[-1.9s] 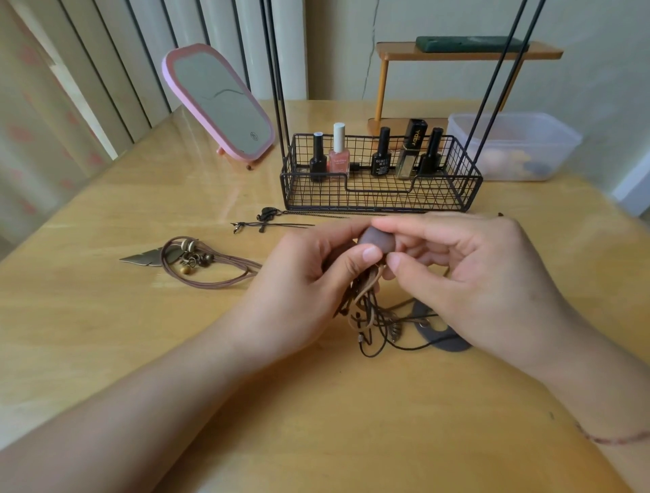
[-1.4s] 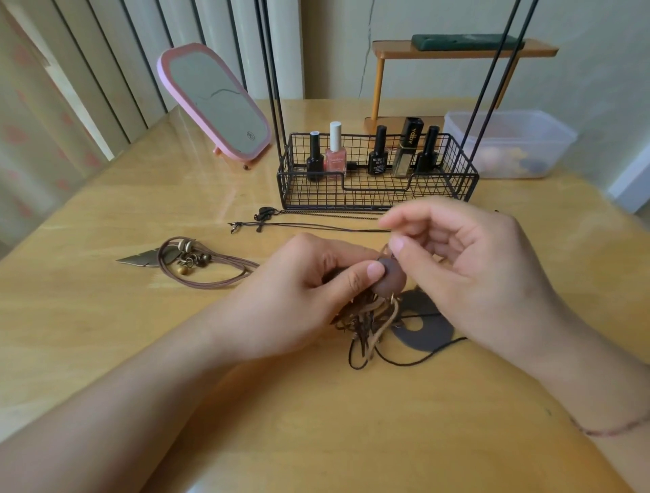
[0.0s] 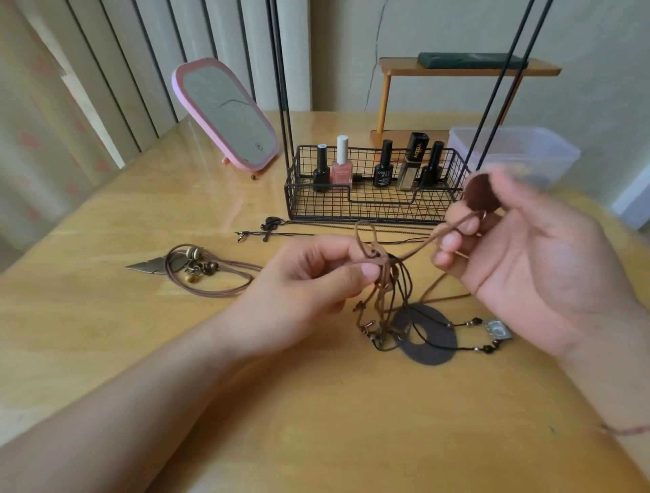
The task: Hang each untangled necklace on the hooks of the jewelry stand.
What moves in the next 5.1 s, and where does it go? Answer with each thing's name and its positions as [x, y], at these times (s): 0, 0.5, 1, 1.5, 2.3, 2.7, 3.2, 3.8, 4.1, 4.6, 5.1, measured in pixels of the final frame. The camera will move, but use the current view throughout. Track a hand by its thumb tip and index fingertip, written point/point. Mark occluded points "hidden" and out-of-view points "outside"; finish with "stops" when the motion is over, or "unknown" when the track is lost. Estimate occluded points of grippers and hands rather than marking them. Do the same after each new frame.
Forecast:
tangled bunch of cord necklaces with pendants: [391, 295] [383, 292] [376, 292] [374, 295] [367, 297] [368, 297] [368, 298] [378, 302] stops
left hand: [380, 271]/[371, 296] [355, 267]/[365, 277] [349, 265]/[359, 275] [358, 259]/[363, 288] [345, 261]/[337, 283] [346, 261]/[338, 285] [347, 259]/[341, 284] [359, 262]/[360, 287] [364, 262]/[358, 291] stops
right hand: [485, 178]/[474, 196] [394, 278]/[403, 266] [389, 267]/[378, 266] [373, 291]/[386, 287] [409, 255]/[379, 256] [411, 254]/[373, 260] [405, 262]/[385, 286] [389, 267]/[367, 279] [422, 239]/[407, 262] [444, 216]/[441, 257] [417, 236]/[440, 276]

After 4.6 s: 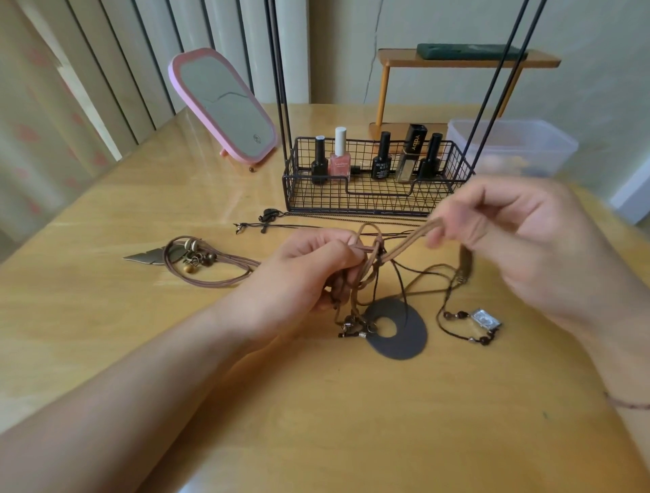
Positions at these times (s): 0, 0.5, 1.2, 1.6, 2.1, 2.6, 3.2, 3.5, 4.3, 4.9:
tangled bunch of cord necklaces with pendants: [374, 288] [375, 289] [373, 284] [378, 283] [375, 280] [374, 288] [382, 302] [374, 301] [395, 305] [404, 314]
left hand: [359, 256]/[354, 283] [360, 252]/[351, 280] [374, 238]/[367, 271] [380, 245]/[383, 268] [350, 222]/[347, 252] [362, 245]/[366, 270] [370, 249]/[371, 255] [354, 228]/[355, 238] [380, 290]/[375, 290] [391, 303]/[393, 301]
right hand: [439, 204]/[437, 246] [413, 224]/[436, 264] [391, 251]/[404, 298] [393, 245]/[406, 281] [396, 239]/[392, 258] [383, 261]/[384, 266] [380, 252]/[378, 248] [377, 298]/[384, 292] [455, 235]/[438, 259] [430, 202]/[429, 221]

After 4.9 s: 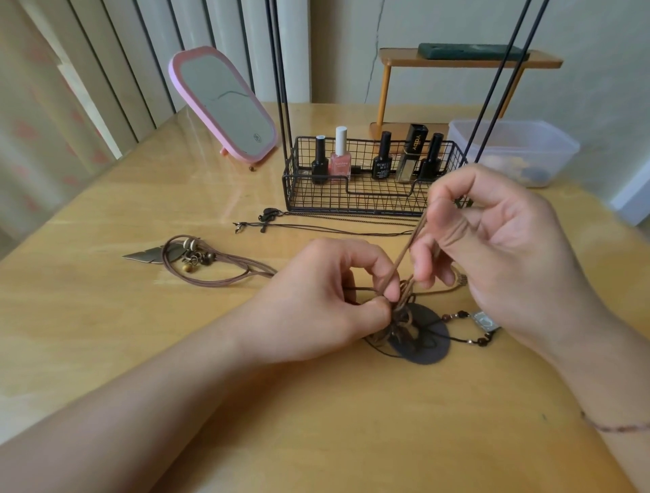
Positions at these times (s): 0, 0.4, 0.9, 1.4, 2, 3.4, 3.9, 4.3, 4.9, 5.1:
tangled bunch of cord necklaces with pendants: [403, 315] [397, 304] [395, 296] [389, 296] [402, 277] [402, 298] [393, 302] [396, 286] [395, 297] [388, 295]
left hand: [390, 304]/[393, 302] [392, 288]/[365, 278] [389, 269]/[392, 247] [384, 274]/[386, 265] [388, 266]/[386, 224] [390, 261]/[376, 261] [370, 240]/[370, 251] [340, 241]/[345, 259] [390, 274]/[393, 272] [381, 269]/[377, 263]
right hand: [431, 202]/[429, 221] [456, 182]/[446, 210] [413, 261]/[418, 217] [411, 234]/[409, 252] [443, 202]/[425, 227] [405, 235]/[391, 257] [392, 248]/[386, 271] [413, 224]/[403, 233] [412, 231]/[398, 230] [413, 255]/[397, 243]

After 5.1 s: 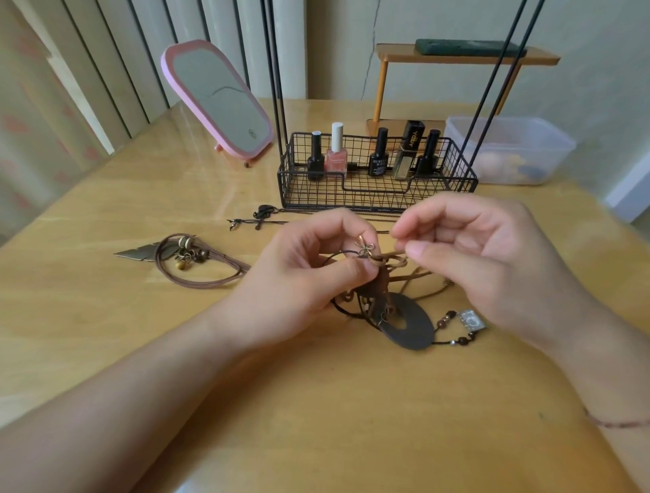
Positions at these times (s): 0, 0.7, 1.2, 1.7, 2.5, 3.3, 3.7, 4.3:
tangled bunch of cord necklaces with pendants: [384, 293] [392, 304] [390, 301] [390, 300] [384, 286] [389, 297] [384, 295] [380, 298]
left hand: [377, 266]/[373, 260] [400, 290]/[381, 273] [383, 274]/[367, 268] [386, 268]/[378, 266] [369, 253]/[365, 256] [376, 270]/[380, 278] [372, 250]/[376, 261] [369, 239]/[366, 252]
right hand: [410, 252]/[393, 240] [388, 260]/[389, 270] [395, 252]/[391, 267] [399, 242]/[401, 272] [384, 302]/[431, 285] [401, 241]/[407, 237] [398, 247]/[399, 242] [397, 259]/[396, 257]

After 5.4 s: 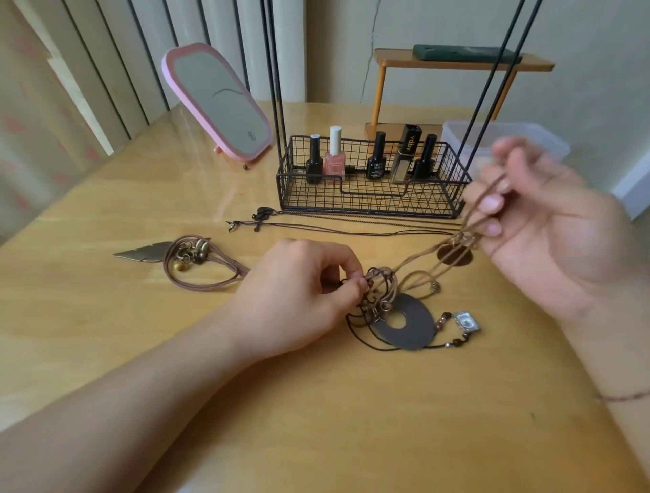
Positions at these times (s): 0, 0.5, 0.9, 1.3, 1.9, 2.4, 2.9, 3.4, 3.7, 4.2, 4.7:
tangled bunch of cord necklaces with pendants: [391, 297] [369, 285] [356, 284] [345, 286] [336, 281] [349, 298] [365, 308] [362, 302] [350, 299] [355, 300] [365, 307]
left hand: [367, 280]/[355, 289] [336, 260]/[320, 276] [308, 265]/[295, 271] [314, 240]/[312, 260] [364, 237]/[348, 245] [365, 262]/[335, 277] [401, 292]/[395, 287] [385, 259]/[382, 280] [355, 233]/[356, 261] [373, 257]/[365, 269] [390, 280]/[383, 288]
right hand: [501, 161]/[499, 153] [461, 205]/[467, 173] [422, 254]/[395, 238] [414, 231]/[400, 242] [507, 195]/[456, 217] [463, 234]/[462, 250] [471, 197]/[460, 223] [459, 194]/[474, 229] [456, 189]/[515, 238] [528, 164]/[538, 219] [545, 161]/[502, 205]

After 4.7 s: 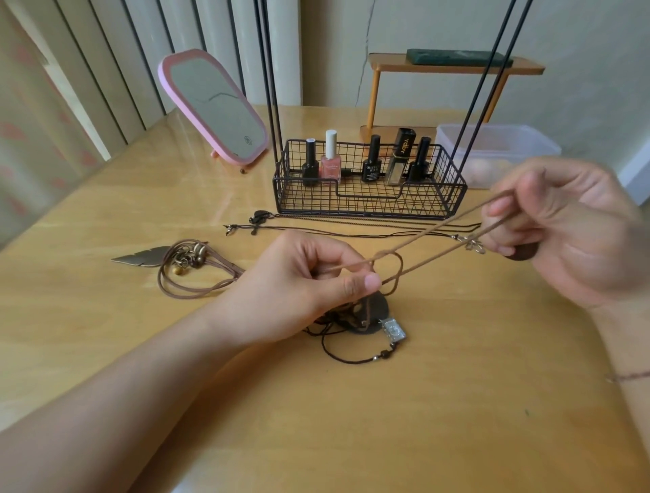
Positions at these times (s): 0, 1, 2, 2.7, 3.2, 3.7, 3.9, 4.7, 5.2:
tangled bunch of cord necklaces with pendants: [361, 308] [392, 270] [351, 273] hidden hidden hidden hidden [362, 277] [360, 280]
left hand: [384, 282]/[378, 289] [345, 265]/[341, 261] [330, 231]/[329, 250] unknown
right hand: [530, 165]/[492, 207] [641, 121]/outside [321, 345]/[369, 321] unknown

